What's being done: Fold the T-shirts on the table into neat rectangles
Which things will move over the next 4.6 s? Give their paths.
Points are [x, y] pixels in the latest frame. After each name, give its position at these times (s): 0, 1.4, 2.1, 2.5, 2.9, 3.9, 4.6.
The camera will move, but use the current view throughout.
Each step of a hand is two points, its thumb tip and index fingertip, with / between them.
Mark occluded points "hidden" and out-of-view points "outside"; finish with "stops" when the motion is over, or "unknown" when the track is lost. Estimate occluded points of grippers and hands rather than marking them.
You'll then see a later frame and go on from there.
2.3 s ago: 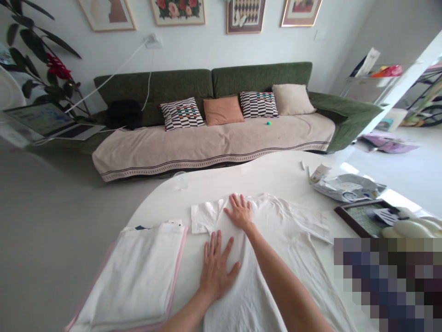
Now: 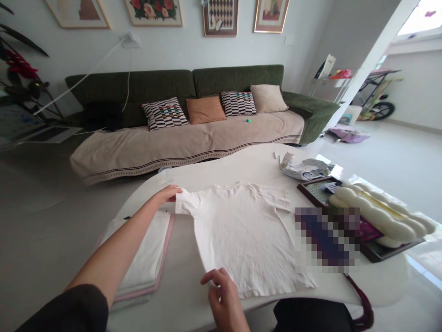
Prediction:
white T-shirt with colorful print: [243, 235] [253, 237] [249, 244] [249, 245] [245, 246] [234, 247] [233, 246]
left hand: [183, 189]/[182, 193] [211, 192]/[214, 189] [227, 209]/[227, 197] [233, 213]/[233, 203] [226, 199]/[228, 199] [225, 188]/[224, 192] [216, 198]/[212, 197]
right hand: [215, 295]/[202, 286] [244, 283]/[234, 269] [236, 258]/[241, 237] [286, 206]/[284, 211] [262, 194]/[261, 191] [274, 275]/[271, 281] [254, 283]/[247, 260]

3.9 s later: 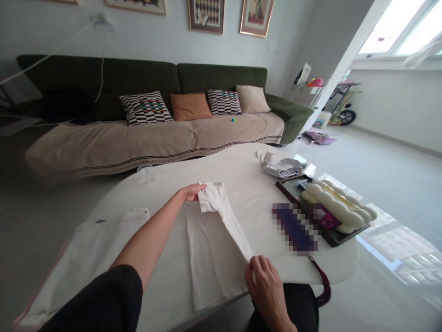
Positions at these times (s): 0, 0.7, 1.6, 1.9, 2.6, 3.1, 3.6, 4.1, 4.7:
white T-shirt with colorful print: [215, 244] [214, 243] [215, 241] [215, 241] [213, 238] [208, 269] [209, 259] [209, 253] [205, 256]
left hand: [208, 186]/[207, 190] [199, 196]/[195, 196] [230, 198]/[230, 188] [212, 199]/[208, 188] [210, 316]/[213, 275] outside [190, 236]/[192, 232] [181, 229]/[184, 223] [205, 252]/[200, 228]
right hand: [251, 267]/[249, 272] [234, 276]/[228, 255] [229, 285]/[227, 258] [227, 286]/[227, 257] [233, 301]/[232, 260] outside/[226, 324] [223, 230]/[222, 228] [229, 222]/[225, 211] [210, 243]/[212, 225]

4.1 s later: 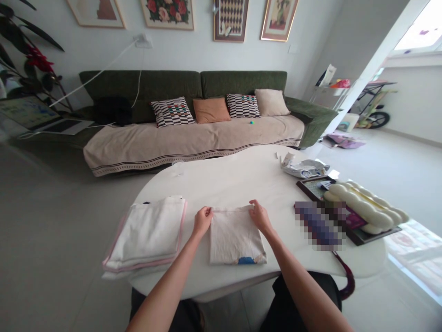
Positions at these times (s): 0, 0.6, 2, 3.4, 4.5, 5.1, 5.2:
white T-shirt with colorful print: [235, 236] [234, 237] [238, 236] hidden [267, 177] [262, 182] [262, 182]
left hand: [212, 214]/[213, 209] [233, 235]/[228, 215] [219, 236]/[225, 229] [202, 257]/[207, 250] unknown
right hand: [253, 211]/[249, 203] [236, 228]/[238, 214] [263, 238]/[255, 232] unknown

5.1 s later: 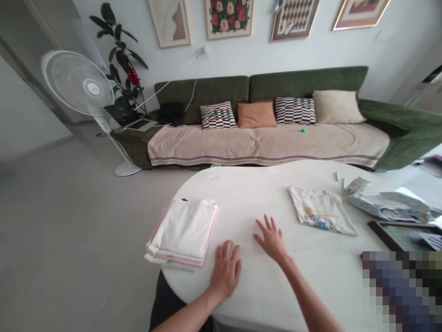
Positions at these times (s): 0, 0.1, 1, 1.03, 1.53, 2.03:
white jersey with black collar: [185, 227] [185, 227] [186, 229] [185, 230] [211, 233] [270, 206]
left hand: [239, 263]/[240, 249] [237, 264]/[240, 249] [203, 227]/[205, 228] [205, 232]/[208, 232] [150, 231]/[149, 219] [210, 147]/[207, 141]
right hand: [259, 234]/[259, 221] [244, 250]/[242, 236] [222, 254]/[224, 231] [219, 251]/[219, 228] [302, 285]/[309, 276] outside/[434, 148]

